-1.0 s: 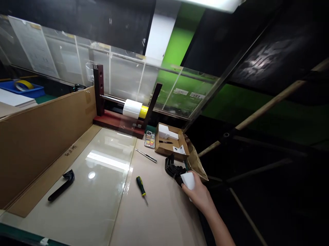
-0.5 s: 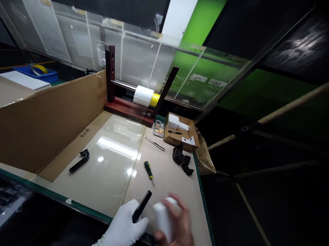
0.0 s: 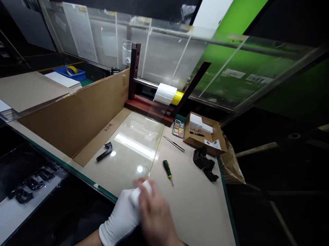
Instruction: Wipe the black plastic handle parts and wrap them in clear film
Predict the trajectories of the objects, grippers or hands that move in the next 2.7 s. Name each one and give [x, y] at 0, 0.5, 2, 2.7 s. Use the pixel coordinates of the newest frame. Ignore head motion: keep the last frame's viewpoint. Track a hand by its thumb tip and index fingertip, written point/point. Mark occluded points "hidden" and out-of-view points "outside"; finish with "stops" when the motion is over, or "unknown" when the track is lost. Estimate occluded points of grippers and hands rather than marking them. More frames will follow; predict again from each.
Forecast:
white wiping pad: [141, 193] [164, 178] [175, 185] [164, 167]
black plastic handle: [151, 205] [134, 205] [142, 194] [136, 190]
left hand: [145, 191]/[146, 204] [135, 207]/[129, 212] [146, 197]/[151, 199] [132, 197]/[140, 188]
right hand: [147, 192]/[138, 181] [165, 176]/[158, 167] [171, 179]/[166, 172] [161, 176]/[157, 169]

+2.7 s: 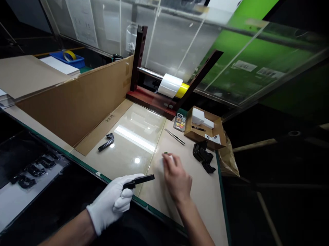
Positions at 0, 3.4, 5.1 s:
white wiping pad: [167, 161] hidden [144, 197]
black plastic handle: [138, 182] hidden [107, 146]

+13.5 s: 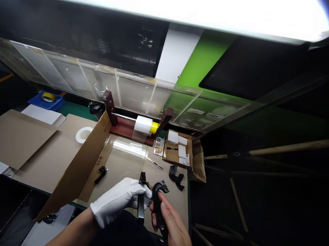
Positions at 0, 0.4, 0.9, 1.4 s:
black plastic handle: [141, 198] [157, 193] [186, 208] [227, 228]
black plastic handle: hidden [180, 194] [252, 230] outside
left hand: [149, 188]/[155, 200] [170, 194]/[167, 195] unknown

